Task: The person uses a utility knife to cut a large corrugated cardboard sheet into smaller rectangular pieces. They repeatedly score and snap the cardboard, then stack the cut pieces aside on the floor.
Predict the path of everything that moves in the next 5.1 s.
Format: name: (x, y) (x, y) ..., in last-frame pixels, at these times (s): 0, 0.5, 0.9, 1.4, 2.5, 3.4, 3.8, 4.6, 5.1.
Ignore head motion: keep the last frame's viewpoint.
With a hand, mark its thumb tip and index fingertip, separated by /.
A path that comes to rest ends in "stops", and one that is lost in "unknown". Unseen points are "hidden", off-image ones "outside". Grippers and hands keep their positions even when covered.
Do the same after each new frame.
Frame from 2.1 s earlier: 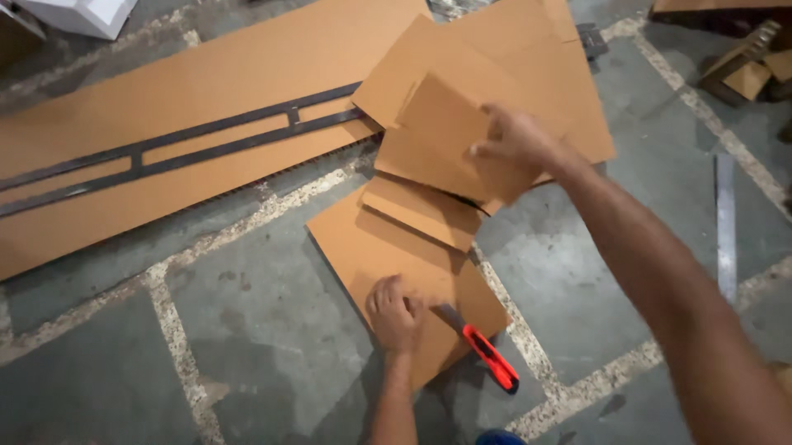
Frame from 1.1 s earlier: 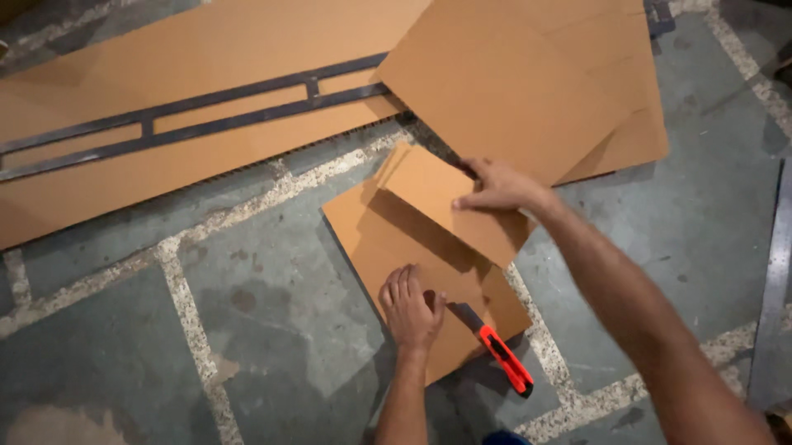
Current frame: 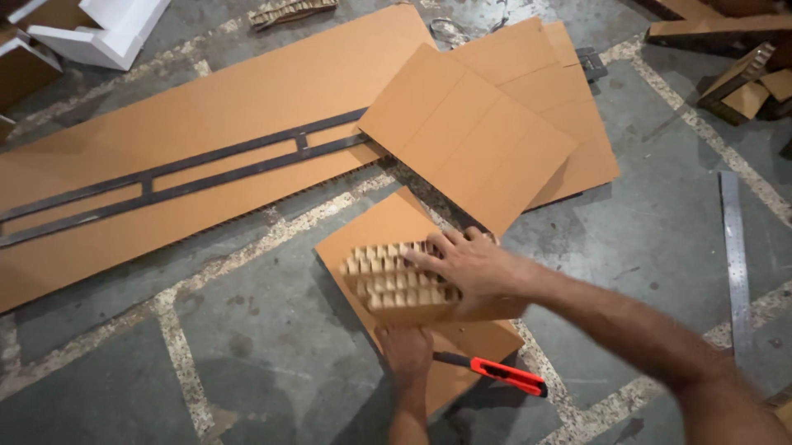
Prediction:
red utility knife: (501, 375) (501, 375) (501, 375) (501, 375) (501, 375) (462, 316) (453, 313) (460, 344) (521, 301)
scored honeycomb cardboard sheet: (468, 138) (468, 138) (467, 140) (452, 136) (358, 352) (387, 346) (386, 348) (387, 347) (373, 363)
left hand: (423, 324)/(405, 301) (420, 320)/(402, 292) (420, 320)/(401, 294) (415, 321)/(398, 295) (383, 348)/(365, 317) (414, 311)/(399, 289) (413, 313)/(397, 288) (413, 314)/(393, 294) (440, 307)/(425, 274)
right hand: (450, 328)/(416, 256) (577, 60)/(592, 39) (521, 201)/(551, 192) (472, 216)/(494, 218) (484, 336)/(480, 300) (474, 342)/(464, 305) (468, 343)/(457, 305) (484, 371)/(467, 338) (517, 318)/(523, 272)

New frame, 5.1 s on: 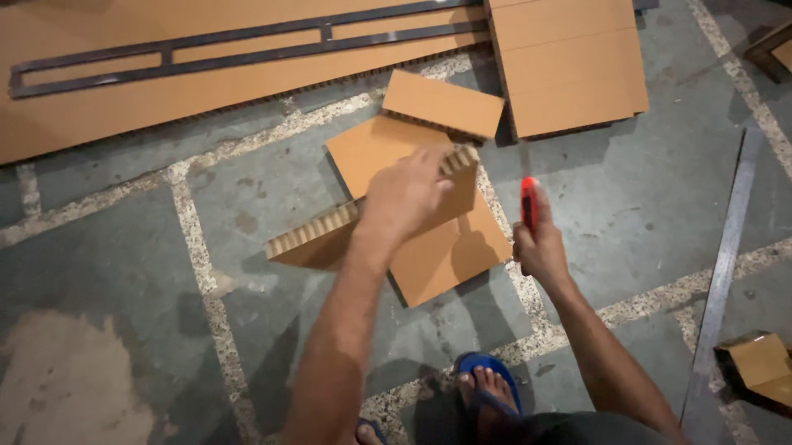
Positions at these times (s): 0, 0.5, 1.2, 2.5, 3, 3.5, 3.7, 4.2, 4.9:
red utility knife: (528, 204) (483, 198) (469, 176) (535, 204) (478, 199) (479, 191) (476, 187) (467, 199) (510, 221)
scored honeycomb cardboard sheet: (377, 220) (430, 193) (432, 181) (417, 194) (450, 173) (449, 180) (448, 179) (447, 179) (398, 193)
left hand: (450, 185)/(442, 150) (432, 187)/(412, 171) (430, 179)/(411, 159) (399, 202)/(383, 184) (431, 190)/(415, 162) (429, 195)/(412, 169) (429, 196)/(413, 170) (426, 194)/(413, 169) (354, 197)/(344, 188)
right hand: (519, 225)/(537, 181) (485, 233)/(494, 197) (475, 223)/(473, 181) (523, 228)/(546, 188) (483, 237)/(483, 196) (486, 231)/(481, 191) (483, 231)/(479, 189) (476, 241)/(471, 200) (493, 240)/(495, 229)

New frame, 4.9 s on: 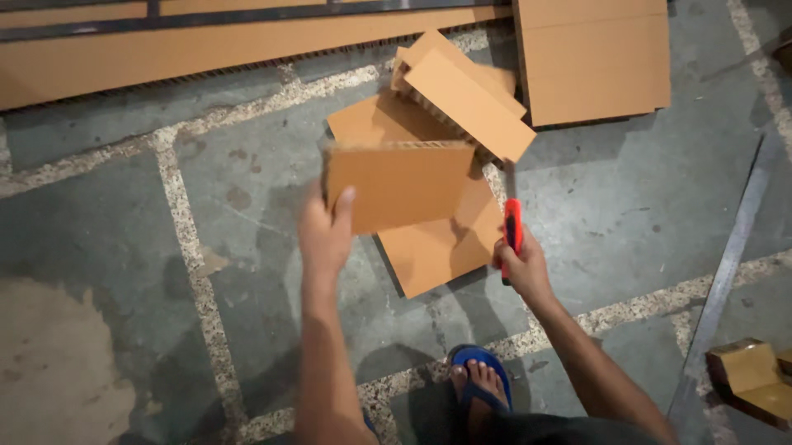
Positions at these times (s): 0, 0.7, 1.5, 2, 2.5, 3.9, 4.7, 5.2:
red utility knife: (512, 222) (495, 234) (500, 232) (461, 209) (451, 221) (489, 281) stops
scored honeycomb cardboard sheet: (398, 188) (430, 240) (445, 222) (438, 205) (435, 207) hidden hidden hidden
stack of small cardboard rectangles: (464, 99) (464, 99) (464, 99) (464, 99) (464, 99) (487, 100) (450, 78) (484, 47)
left hand: (352, 189)/(341, 178) (401, 286)/(410, 271) (444, 219)/(434, 195) (435, 207)/(420, 176) (434, 203)/(420, 173) (446, 221)/(424, 191) (450, 231)/(428, 203) (449, 226)/(430, 197)
right hand: (493, 240)/(496, 228) (467, 254)/(467, 240) (492, 247)/(498, 219) (464, 247)/(466, 209) (459, 257)/(453, 217) (499, 150)/(516, 114) (464, 166)/(482, 96) (485, 97)/(504, 63)

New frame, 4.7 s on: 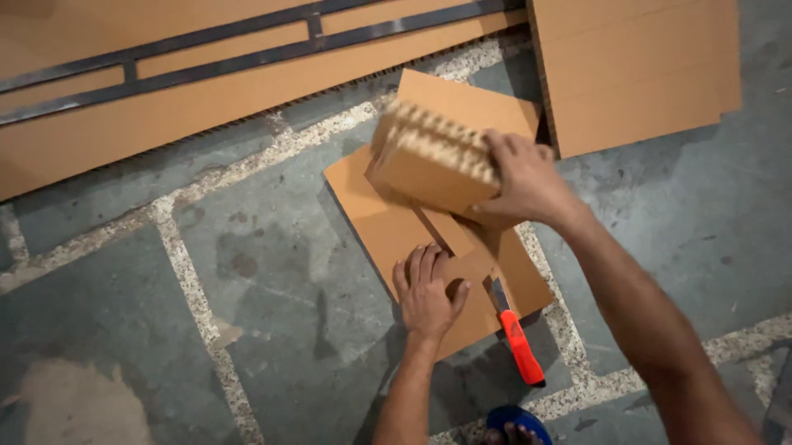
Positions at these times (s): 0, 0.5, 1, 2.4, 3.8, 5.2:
red utility knife: (519, 342) (519, 342) (519, 342) (519, 342) (519, 342) (503, 321)
stack of small cardboard rectangles: (443, 163) (480, 99) (442, 198) hidden hidden hidden
narrow cardboard strip: (443, 230) (443, 230) hidden (439, 192) hidden hidden
scored honeycomb cardboard sheet: (631, 68) (631, 68) (631, 68) (631, 68) (627, 32) (370, 416)
left hand: (468, 282)/(441, 253) (468, 277)/(443, 246) (461, 272)/(437, 245) (443, 264)/(433, 236) (448, 271)/(438, 244) (408, 280)/(393, 253)
right hand: (477, 212)/(490, 132) (494, 130)/(513, 81) (477, 239)/(462, 163) (499, 222)/(501, 205) (592, 134)/(616, 128) (505, 334)/(508, 304)

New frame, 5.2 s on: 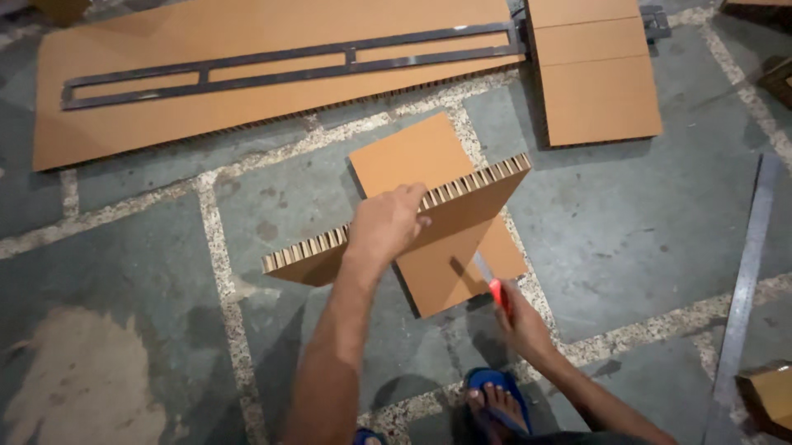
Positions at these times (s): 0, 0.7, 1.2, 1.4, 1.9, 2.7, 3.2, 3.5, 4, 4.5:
red utility knife: (496, 290) (489, 221) (479, 211) (478, 213) (473, 265) (549, 241) (487, 219) (483, 212) (476, 250) (474, 259)
scored honeycomb cardboard sheet: (408, 229) (410, 236) (413, 235) (410, 237) (411, 232) (436, 223) stops
left hand: (424, 221)/(414, 198) (433, 216)/(421, 191) (433, 220)/(422, 197) (433, 221)/(421, 199) (428, 219)/(416, 195) (429, 228)/(416, 205) (436, 222)/(419, 200) (437, 223)/(419, 200) (435, 223)/(417, 198) (431, 206)/(415, 183)
right hand: (497, 307)/(501, 282) (491, 252)/(497, 217) (484, 256)/(482, 211) (482, 255)/(483, 216) (488, 307)/(481, 268) (537, 266)/(559, 226) (492, 258)/(490, 217) (491, 255)/(486, 215) (487, 285)/(478, 243) (491, 299)/(481, 258)

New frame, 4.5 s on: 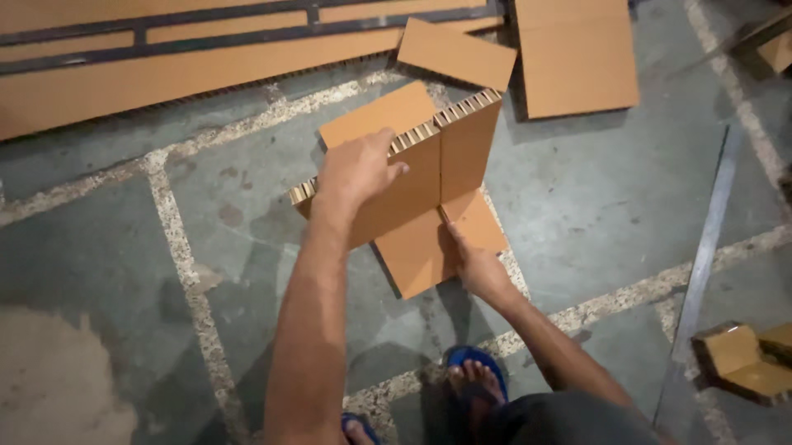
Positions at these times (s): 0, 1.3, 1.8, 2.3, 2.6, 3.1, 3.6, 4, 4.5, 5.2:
red utility knife: (448, 222) (467, 164) (465, 163) (458, 158) (455, 191) (506, 208) (460, 197) (450, 187) (450, 239) (452, 285)
scored honeycomb cardboard sheet: (408, 179) (429, 163) (435, 165) (434, 170) (432, 169) (417, 177) (454, 169) (456, 171) (456, 184) (416, 151)
left hand: (405, 166)/(386, 140) (400, 176)/(383, 153) (400, 176)/(384, 156) (401, 180)/(387, 158) (399, 176)/(385, 152) (383, 190)/(382, 160) (428, 174)/(415, 153) (427, 179)/(413, 159) (428, 180)/(415, 158) (238, 216)/(223, 205)
right hand: (464, 262)/(454, 221) (472, 209)/(470, 163) (471, 207)/(470, 162) (468, 206)/(466, 159) (463, 235)/(460, 191) (496, 240)/(507, 200) (464, 234)/(466, 196) (459, 230)/(453, 187) (461, 264)/(451, 229) (467, 294)/(464, 274)

